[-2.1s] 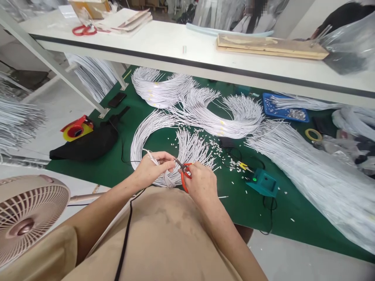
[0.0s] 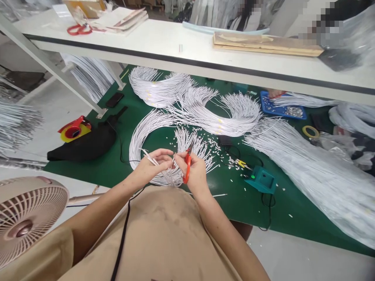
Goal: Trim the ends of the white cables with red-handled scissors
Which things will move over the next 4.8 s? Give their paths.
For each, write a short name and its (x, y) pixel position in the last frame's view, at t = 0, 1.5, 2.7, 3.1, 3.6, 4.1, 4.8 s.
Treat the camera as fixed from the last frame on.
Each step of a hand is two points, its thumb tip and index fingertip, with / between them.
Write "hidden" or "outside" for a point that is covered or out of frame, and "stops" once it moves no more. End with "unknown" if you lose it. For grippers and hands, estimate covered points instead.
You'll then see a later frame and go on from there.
red-handled scissors: (188, 164) (180, 169) (192, 163) (199, 161) (178, 166) (267, 180) (179, 176)
small bunch of white cables: (156, 162) (154, 163) (155, 164) (157, 162) (159, 162) (149, 162) (163, 160)
right hand: (176, 158)/(173, 159) (179, 165)/(183, 168) (178, 158)/(175, 157) (190, 151)/(186, 150) (174, 158)/(173, 163) (258, 166)/(251, 167) (174, 172)/(175, 175)

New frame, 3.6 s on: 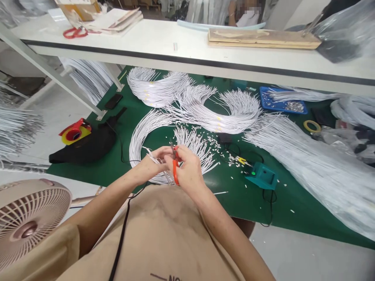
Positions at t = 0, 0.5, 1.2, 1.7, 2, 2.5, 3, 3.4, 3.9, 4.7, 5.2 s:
red-handled scissors: (175, 163) (264, 174) (178, 174) (182, 172) (186, 169) (188, 163) (181, 167) (180, 167) (191, 162) (188, 164) (172, 170)
small bunch of white cables: (156, 160) (147, 160) (161, 158) (161, 155) (159, 157) (155, 160) (154, 159) (156, 160) (157, 161) (162, 163) (158, 158)
left hand: (175, 166)/(178, 150) (170, 166)/(171, 155) (172, 155)/(171, 151) (169, 153)/(168, 155) (174, 157)/(169, 155) (173, 160)/(172, 155) (175, 160)/(173, 158) (173, 158)/(174, 160) (174, 160)/(175, 158) (179, 164)/(181, 151) (178, 166)/(177, 150)
right hand: (171, 156)/(170, 161) (255, 161)/(249, 163) (172, 170)/(174, 173) (175, 166)/(174, 169) (176, 162)/(175, 164) (176, 157)/(175, 159) (179, 164)/(182, 167) (180, 165)/(182, 167) (178, 155)/(177, 156) (179, 157)/(177, 160) (169, 162)/(169, 167)

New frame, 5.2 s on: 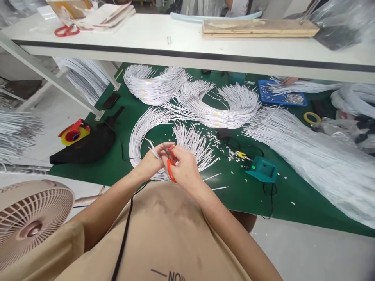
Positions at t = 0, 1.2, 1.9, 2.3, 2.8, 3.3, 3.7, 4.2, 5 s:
red-handled scissors: (171, 165) (178, 161) (186, 157) (185, 154) (187, 154) (193, 151) (168, 155) (182, 154) (181, 158)
left hand: (176, 161)/(176, 145) (171, 155)/(170, 152) (169, 152)/(170, 153) (171, 153)/(171, 155) (173, 155)/(172, 153) (172, 153)/(172, 141) (176, 159)/(175, 150) (167, 149)/(166, 147) (169, 149)/(168, 148)
right hand: (167, 157)/(168, 162) (177, 159)/(180, 162) (175, 152)/(176, 155) (175, 150)/(171, 150) (174, 149)/(172, 150) (184, 143)/(181, 145) (165, 150)/(167, 156) (173, 150)/(174, 153) (176, 153)/(178, 157)

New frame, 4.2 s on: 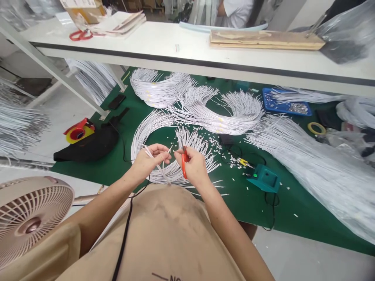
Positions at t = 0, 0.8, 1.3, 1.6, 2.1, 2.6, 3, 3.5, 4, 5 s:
small bunch of white cables: (154, 157) (154, 157) (155, 158) (155, 157) (155, 158) (158, 158) (161, 159) (159, 157) (159, 157) (162, 158)
left hand: (170, 153)/(169, 152) (172, 154)/(170, 152) (174, 155)/(174, 157) (174, 157)/(171, 153) (174, 157)/(171, 145) (174, 160)/(175, 154) (171, 159)/(171, 150) (171, 153)/(171, 151) (171, 152)/(171, 153) (176, 156)/(174, 154)
right hand: (176, 155)/(176, 158) (178, 158)/(180, 162) (178, 151)/(174, 151) (179, 148)/(176, 149) (179, 150)/(175, 151) (174, 151)/(172, 153) (173, 152)/(171, 156) (175, 159)/(180, 164) (177, 159)/(182, 165) (180, 147)/(177, 149)

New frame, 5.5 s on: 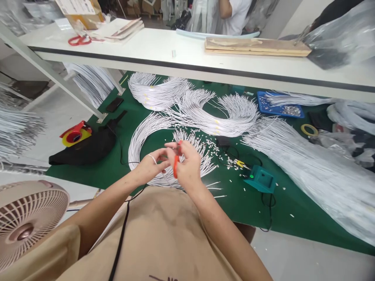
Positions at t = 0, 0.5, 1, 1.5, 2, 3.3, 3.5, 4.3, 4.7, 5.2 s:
red-handled scissors: (177, 158) (182, 156) (176, 159) (177, 161) (176, 162) (185, 159) (184, 157) (177, 158) (183, 164) (200, 176)
small bunch of white cables: (156, 162) (165, 158) (160, 159) (163, 152) (161, 158) (164, 153) (160, 155) (163, 157) (169, 157) (173, 160)
left hand: (172, 163)/(173, 159) (170, 160)/(169, 156) (167, 152)/(168, 149) (165, 152)/(167, 150) (165, 152)/(169, 153) (166, 152)/(168, 155) (165, 149)/(167, 147) (170, 149)/(171, 152) (177, 151)/(176, 156) (183, 152)/(184, 151)
right hand: (171, 151)/(169, 152) (167, 148)/(165, 150) (172, 157)/(173, 157) (173, 157)/(177, 161) (171, 158)/(175, 162) (176, 150)/(173, 152) (175, 149)/(172, 150) (181, 155)/(181, 157) (186, 159)/(187, 163) (200, 169)/(203, 176)

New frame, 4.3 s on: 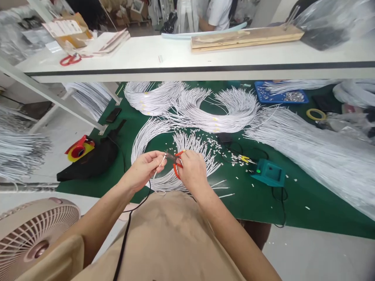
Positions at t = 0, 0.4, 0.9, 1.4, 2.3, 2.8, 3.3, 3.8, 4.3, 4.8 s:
red-handled scissors: (177, 162) (184, 167) (204, 177) (243, 231) (249, 208) (245, 198) (252, 199) stops
curved bundle of white cables: (168, 153) (168, 153) (168, 153) (168, 153) (168, 153) (168, 153) (168, 153) (161, 153) (163, 141) (172, 52)
small bunch of white cables: (159, 165) (166, 163) (171, 166) (197, 171) (205, 189) hidden hidden hidden hidden hidden
left hand: (165, 155)/(167, 158) (173, 157)/(173, 161) (180, 156)/(182, 154) (202, 160)/(199, 158) (204, 180)/(203, 175) (157, 203)/(152, 201) (143, 188)/(141, 188) (135, 178)/(138, 181) (133, 129)/(144, 129) unknown
right hand: (179, 159)/(179, 161) (184, 162)/(186, 166) (202, 171)/(206, 177) (246, 222)/(248, 229) (248, 201)/(253, 203) (246, 197)/(251, 196) (182, 180)/(182, 179) (152, 185)/(151, 179) (164, 147)/(161, 138) (243, 109)/(238, 85)

